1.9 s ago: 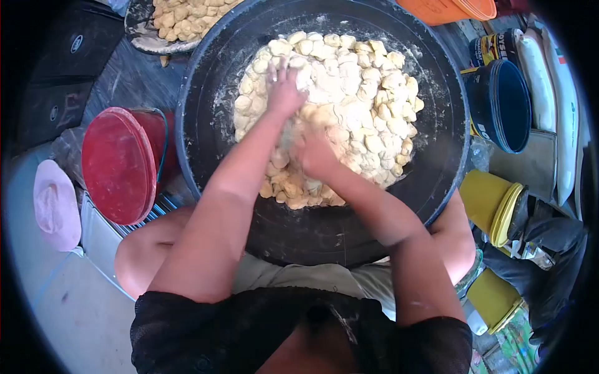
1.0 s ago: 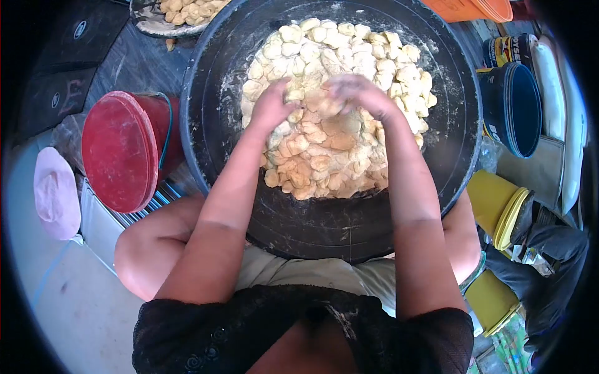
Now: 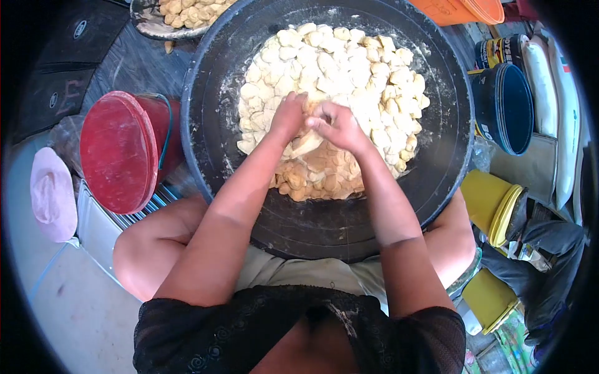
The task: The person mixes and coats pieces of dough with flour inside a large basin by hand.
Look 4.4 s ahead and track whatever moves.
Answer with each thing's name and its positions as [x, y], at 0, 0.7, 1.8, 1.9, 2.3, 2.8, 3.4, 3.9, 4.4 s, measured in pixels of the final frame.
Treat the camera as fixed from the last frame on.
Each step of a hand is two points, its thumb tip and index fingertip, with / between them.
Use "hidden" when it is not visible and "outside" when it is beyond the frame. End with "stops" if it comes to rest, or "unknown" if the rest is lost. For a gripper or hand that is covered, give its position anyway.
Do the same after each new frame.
pile of floured dough pieces: [332, 108] [335, 111] [340, 117] [340, 117] [342, 117] [342, 119] [341, 118] [338, 121] [337, 120]
left hand: [303, 113]/[303, 100] [311, 131]/[307, 114] [328, 135]/[330, 120] [330, 139]/[330, 125] [323, 138]/[325, 119] [304, 119]/[305, 96] [324, 111]/[325, 91] [317, 161]/[322, 147] [312, 168]/[307, 149]
right hand: [314, 110]/[316, 103] [338, 98]/[346, 82] [357, 128]/[353, 112] [352, 129]/[340, 111] [375, 118]/[376, 103] [378, 109]/[377, 104] [357, 139]/[355, 127] [349, 140]/[349, 134] [340, 149]/[348, 136]

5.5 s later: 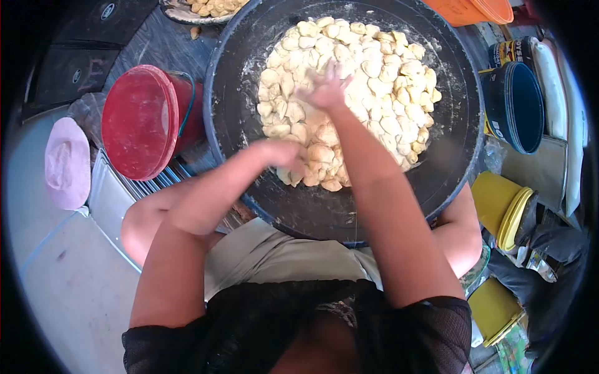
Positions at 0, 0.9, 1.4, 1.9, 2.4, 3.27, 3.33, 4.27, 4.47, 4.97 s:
pile of floured dough pieces: [348, 101] [351, 121] [337, 115] [337, 115] [337, 115] [337, 115] [337, 115] [337, 115] [337, 115] [345, 104]
handful of dough pieces: hidden [311, 177] [308, 163] [305, 165] [309, 169] [313, 176] [313, 178] hidden hidden hidden
left hand: [303, 168]/[301, 152] [299, 125]/[277, 109] [307, 137]/[292, 123] [309, 153]/[298, 144] [308, 157]/[305, 146] [301, 196]/[303, 148] [299, 205]/[307, 152] unknown
right hand: [299, 98]/[310, 75] [329, 183]/[332, 168] [337, 159]/[326, 161] [331, 143]/[348, 134] [335, 163]/[332, 167] [313, 190]/[330, 165] [307, 204]/[334, 164] unknown

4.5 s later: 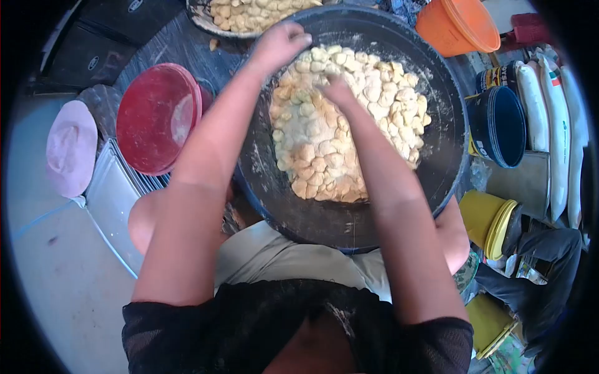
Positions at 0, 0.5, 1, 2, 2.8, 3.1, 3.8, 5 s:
handful of dough pieces: hidden hidden hidden [306, 177] [318, 185] [307, 175] [317, 185] [309, 182]
left hand: [307, 41]/[297, 29] [319, 181]/[308, 162] [295, 142]/[279, 138] [300, 141]/[279, 137] [312, 144]/[310, 159] [313, 153]/[312, 164] [318, 171]/[303, 157] [299, 190]/[304, 154]
right hand: [309, 85]/[322, 71] [332, 173]/[337, 153] [349, 151]/[354, 144] [304, 192]/[302, 178] [344, 172]/[328, 177] [326, 158]/[332, 155] [330, 161]/[341, 144] [304, 199]/[320, 172]

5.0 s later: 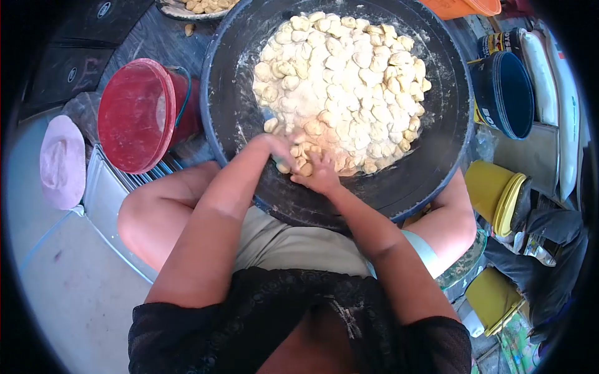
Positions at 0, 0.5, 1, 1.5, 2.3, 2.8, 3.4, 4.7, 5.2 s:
handful of dough pieces: [301, 159] [310, 134] hidden hidden hidden hidden hidden hidden hidden
left hand: [291, 169]/[294, 130] [297, 146]/[299, 116] unknown
right hand: [297, 178]/[312, 147] [304, 140]/[313, 123] unknown

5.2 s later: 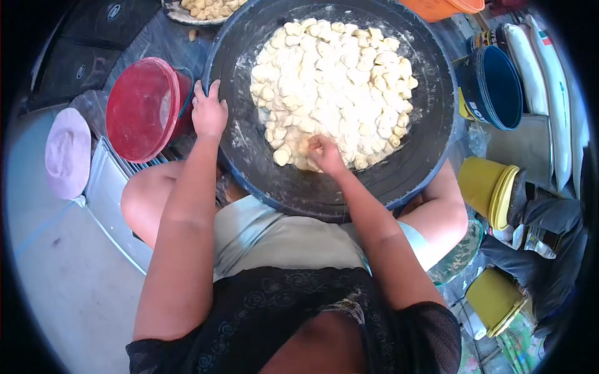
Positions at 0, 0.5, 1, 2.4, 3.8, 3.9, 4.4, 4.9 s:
left hand: [221, 102]/[216, 81] [222, 102]/[217, 81] [221, 102]/[217, 81] [221, 101]/[216, 81] [270, 79]/[258, 64] [274, 84]/[256, 73] [276, 63]/[265, 54] [281, 50]/[270, 46]
right hand: [313, 150]/[314, 140] [318, 133]/[316, 123] [308, 128]/[309, 123] [299, 110]/[300, 110] [296, 149]/[291, 144] [300, 106]/[298, 97] [286, 77]/[282, 75] [291, 57]/[285, 43]

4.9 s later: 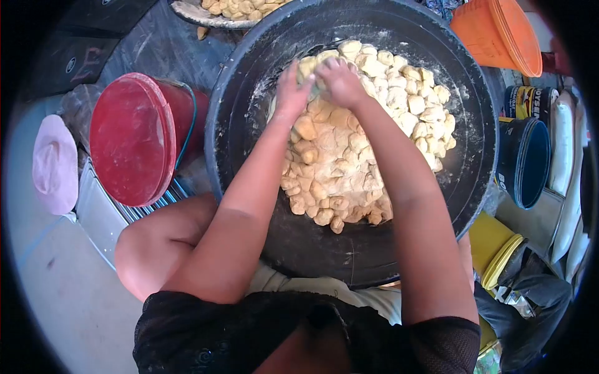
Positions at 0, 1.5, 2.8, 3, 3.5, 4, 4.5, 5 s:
pile of floured dough pieces: [363, 134] [361, 141] [367, 146] stops
handful of dough pieces: hidden hidden [302, 195] [308, 197] [308, 201] [309, 218] [318, 221] [310, 190]
left hand: [314, 80]/[300, 70] [296, 123]/[290, 113] [302, 154]/[291, 160] [306, 153]/[295, 157] [314, 171]/[313, 180] [316, 200]/[309, 193] [308, 244]/[312, 197] [319, 180]/[321, 159]
right hand: [325, 92]/[321, 71] [325, 129]/[327, 121] [317, 193]/[306, 194] [338, 208]/[331, 205] [323, 202]/[338, 193] [317, 192]/[333, 175] [310, 239]/[329, 203] [321, 184]/[343, 157]

